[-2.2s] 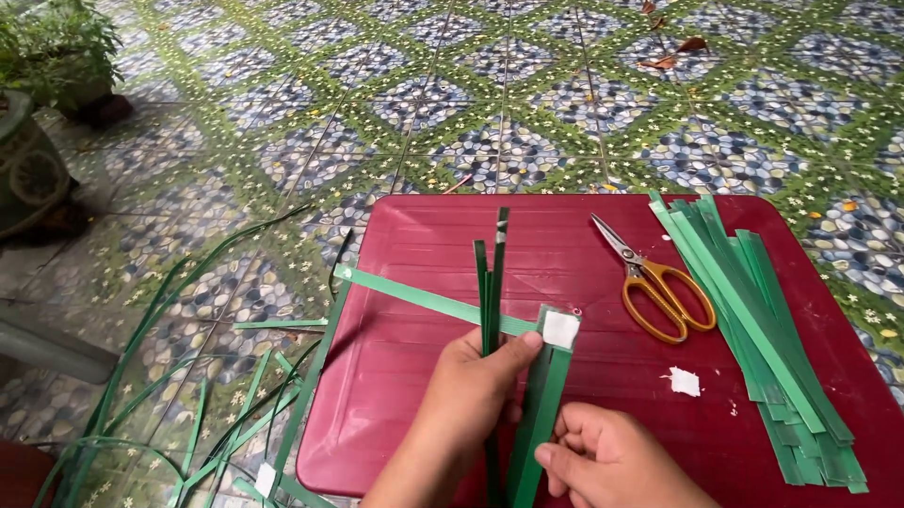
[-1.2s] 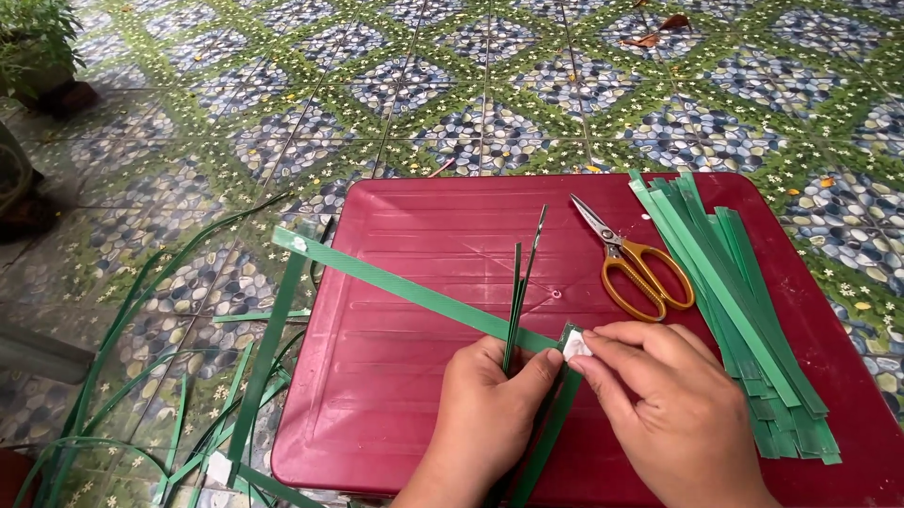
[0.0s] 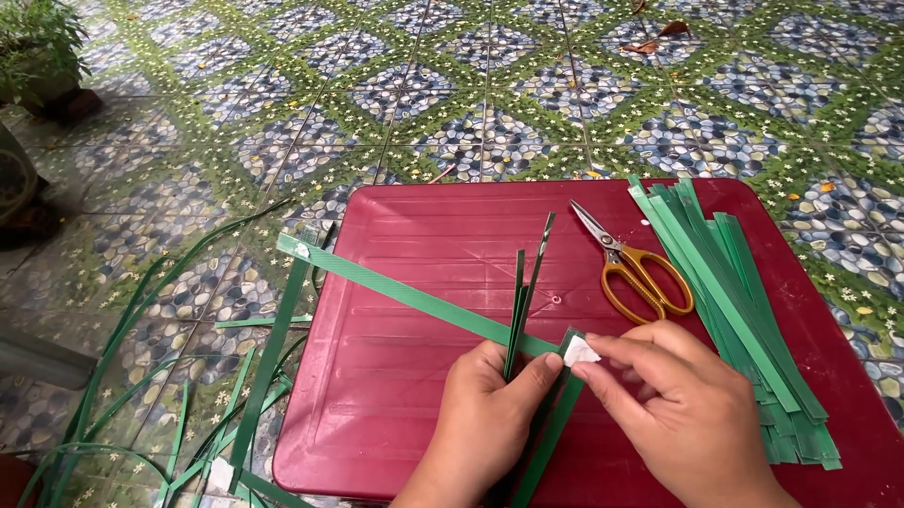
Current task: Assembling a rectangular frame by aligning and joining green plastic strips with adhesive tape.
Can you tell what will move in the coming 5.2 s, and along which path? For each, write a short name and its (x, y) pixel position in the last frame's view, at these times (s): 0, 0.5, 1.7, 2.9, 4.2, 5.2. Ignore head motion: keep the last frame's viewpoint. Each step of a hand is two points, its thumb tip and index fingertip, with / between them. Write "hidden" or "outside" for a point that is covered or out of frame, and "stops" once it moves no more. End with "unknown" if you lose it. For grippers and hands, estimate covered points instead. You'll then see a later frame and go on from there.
taped green strip frame: (424, 301) (426, 300) (449, 308) (516, 290) (461, 276) (433, 300)
small bunch of green strips: (516, 339) (522, 343) (504, 342) (359, 314) (496, 328) (489, 328)
square white tape piece: (581, 351) (582, 353) hidden (650, 370) stops
left hand: (557, 358)/(534, 387) (559, 363)/(553, 377) (545, 349)/(529, 373) (390, 287)/(402, 292) (509, 340)/(503, 339) (536, 331)/(528, 342)
right hand: (580, 368)/(588, 340) (586, 363)/(589, 363) (618, 359)/(605, 346) (686, 304)/(696, 291) (582, 358)/(585, 339) (552, 382)/(559, 410)

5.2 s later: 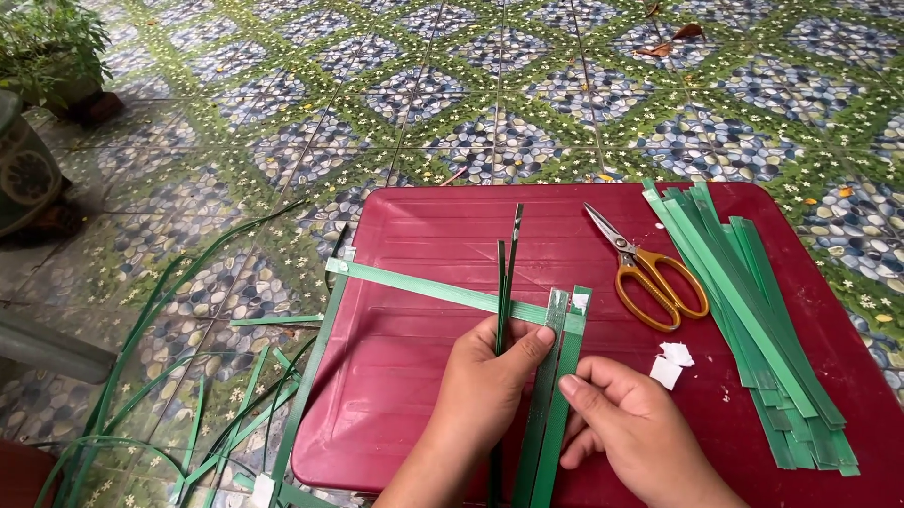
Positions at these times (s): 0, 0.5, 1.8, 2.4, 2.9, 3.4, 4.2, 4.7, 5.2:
taped green strip frame: (455, 295) (479, 291) (493, 292) (563, 286) stops
small bunch of green strips: (503, 327) (514, 336) (512, 344) (542, 329) (565, 289) (410, 332) (568, 93) (463, 124) (514, 251)
square white tape piece: (665, 373) (665, 373) (603, 358) (616, 365) (722, 294) (607, 361) stops
torn white tape scrap: (677, 353) (677, 353) (606, 352) (622, 361) (730, 290) (609, 357) stops
left hand: (549, 331)/(541, 342) (542, 345)/(552, 347) (544, 380)/(530, 366) (566, 389)/(547, 366) (595, 306)/(580, 293) (423, 262)/(429, 262) (577, 103)/(576, 108) (483, 148)/(482, 175) (490, 248)/(509, 237)
right hand: (564, 382)/(571, 410) (556, 387)/(542, 373) (607, 367)/(607, 337) (618, 366)/(631, 373) (720, 295)/(726, 309) (607, 362)/(621, 374) (599, 361)/(610, 371) stops

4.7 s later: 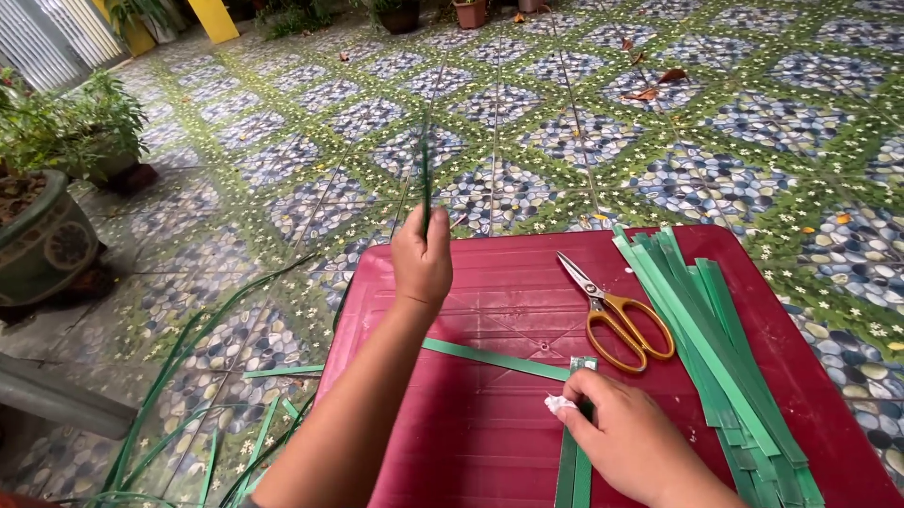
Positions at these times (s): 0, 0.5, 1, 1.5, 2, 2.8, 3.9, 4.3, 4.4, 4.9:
taped green strip frame: (497, 360) (497, 360) (481, 355) (472, 349) (491, 338) (507, 329) (543, 283) (551, 285) (549, 288) (488, 337)
small bunch of green strips: (425, 198) (487, 301) (473, 301) stops
square white tape piece: (559, 405) (559, 405) (592, 383) hidden hidden (625, 391) stops
torn white tape scrap: (559, 401) (560, 402) (592, 380) hidden hidden hidden (625, 385) stops
left hand: (443, 216)/(447, 238) (464, 300)/(483, 289) (368, 394)/(345, 360) (367, 385)/(367, 396) (369, 349)/(394, 345) (356, 343)/(389, 349) (378, 350)/(386, 371) (281, 338)/(274, 353) (227, 343)/(228, 360) (441, 372)/(447, 348)
right hand: (560, 406)/(573, 416) (557, 405)/(573, 417) (598, 387)/(599, 393) (596, 375)/(605, 373) (613, 358)/(609, 363) (640, 351)/(641, 362) (683, 328)/(676, 321) (688, 326)/(680, 319) (686, 326)/(677, 318) (615, 361)/(614, 369)

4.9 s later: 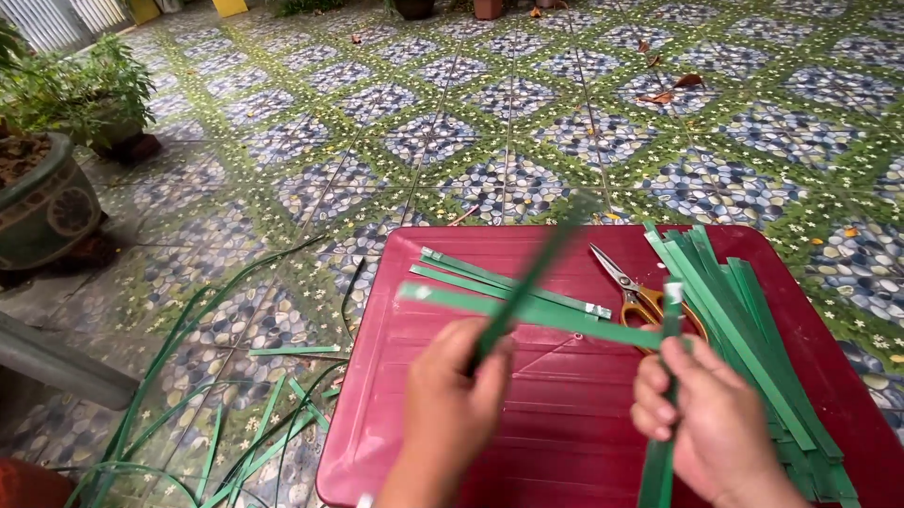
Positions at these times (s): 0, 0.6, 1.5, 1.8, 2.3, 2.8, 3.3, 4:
taped green strip frame: (544, 316) (576, 372) (633, 403) (633, 397) (665, 427) outside (510, 378) (533, 390)
left hand: (498, 348)/(505, 324) (555, 388)/(524, 399) (637, 441)/(603, 424) (614, 430)/(614, 449) (649, 473)/(598, 465) outside (516, 406)/(481, 409) (562, 413)/(562, 388)
right hand: (664, 348)/(663, 356) (610, 386)/(599, 366) (646, 347)/(635, 347) (665, 334)/(627, 333) (705, 320)/(672, 327) (694, 332)/(692, 357) (760, 329)/(719, 341) (617, 469)/(601, 491)

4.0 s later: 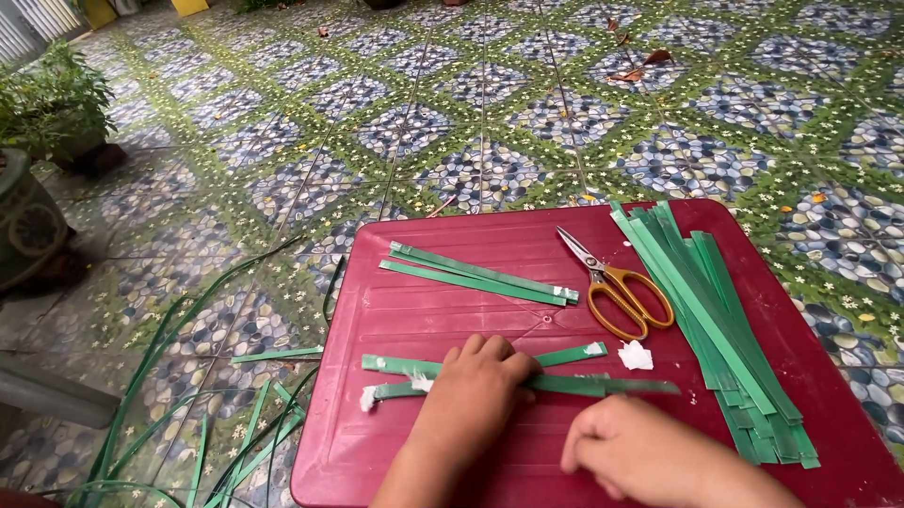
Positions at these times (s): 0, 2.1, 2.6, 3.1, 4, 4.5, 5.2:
taped green strip frame: (501, 377) (469, 372) stops
small bunch of green strips: (479, 275) (480, 348) stops
large bundle of green strips: (716, 330) (716, 330) (716, 330) (690, 303) (697, 286) (695, 276) (849, 313)
yellow-handled scissors: (612, 282) (612, 282) (612, 282) (606, 310) stops
left hand: (529, 397)/(528, 373) (474, 375)/(483, 361) (515, 387)/(513, 339) (533, 398)/(523, 364) (531, 395)/(520, 361) (531, 396)/(522, 362) (645, 459)/(621, 373)

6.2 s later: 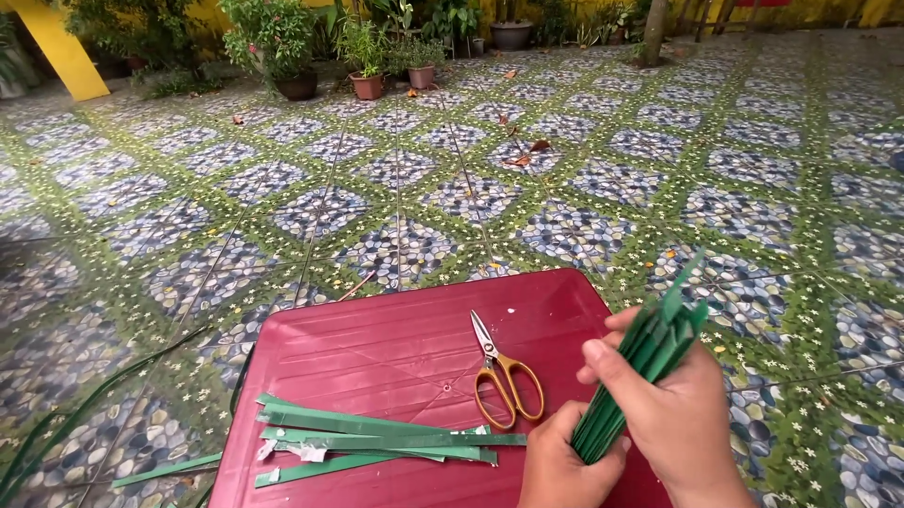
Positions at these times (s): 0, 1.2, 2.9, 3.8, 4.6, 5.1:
large bundle of green strips: (636, 370) (653, 383) outside hidden outside hidden
left hand: (622, 442)/(606, 432) (635, 470)/(627, 468) unknown
right hand: (594, 345)/(606, 332) (607, 382)/(626, 318) outside unknown

